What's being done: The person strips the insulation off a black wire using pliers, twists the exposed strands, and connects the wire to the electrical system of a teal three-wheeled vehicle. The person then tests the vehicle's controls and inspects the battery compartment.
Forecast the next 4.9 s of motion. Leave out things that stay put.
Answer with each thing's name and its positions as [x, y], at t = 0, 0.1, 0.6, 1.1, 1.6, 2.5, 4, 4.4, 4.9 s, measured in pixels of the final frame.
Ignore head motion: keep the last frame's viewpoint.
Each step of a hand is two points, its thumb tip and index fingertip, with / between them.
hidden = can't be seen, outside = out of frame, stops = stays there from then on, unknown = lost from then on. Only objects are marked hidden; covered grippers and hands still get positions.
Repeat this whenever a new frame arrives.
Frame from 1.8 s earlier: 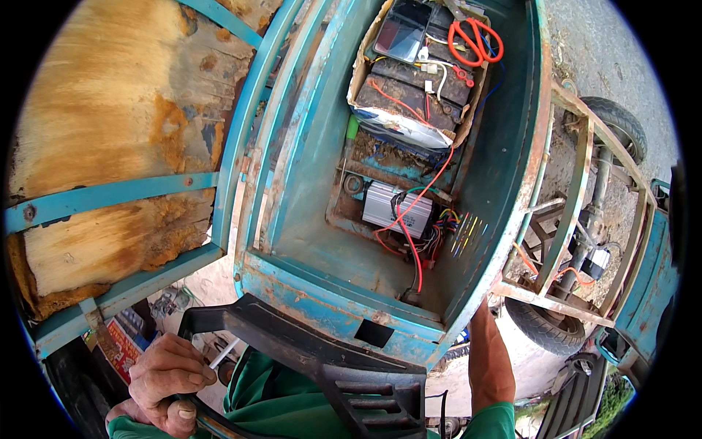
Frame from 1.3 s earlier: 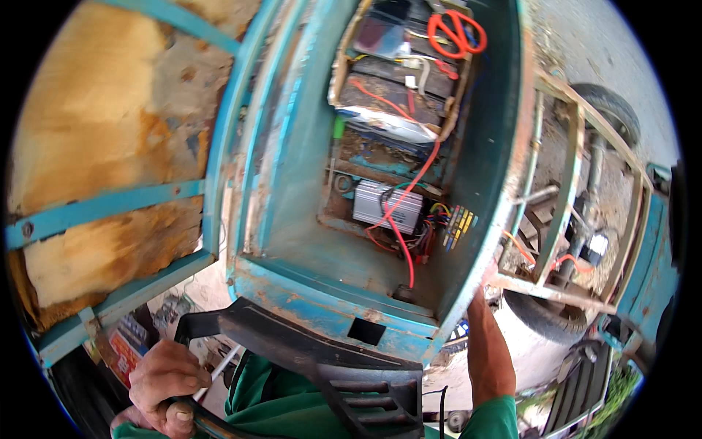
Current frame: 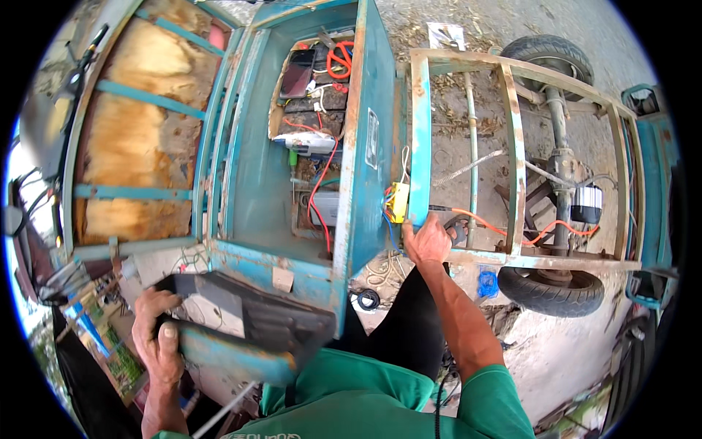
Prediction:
orange cable with black end: [496, 229] [496, 229] [496, 229] [496, 229] [496, 229] [537, 237] [526, 239] [528, 241] [472, 194]
left hand: [167, 313]/[169, 296] [169, 306]/[176, 294] [170, 305]/[180, 297] [170, 307]/[179, 296] [169, 307]/[177, 295] [165, 307]/[176, 296] [177, 311]/[180, 299] [170, 318]/[170, 308] [267, 328]/[269, 316]
right hand: [410, 225]/[428, 222] [412, 227]/[427, 223] [418, 245]/[422, 242] [410, 191]/[405, 176] [402, 198]/[406, 191] [453, 194]/[453, 197] [460, 228]/[467, 225] [458, 229]/[466, 224] [464, 219]/[474, 210]

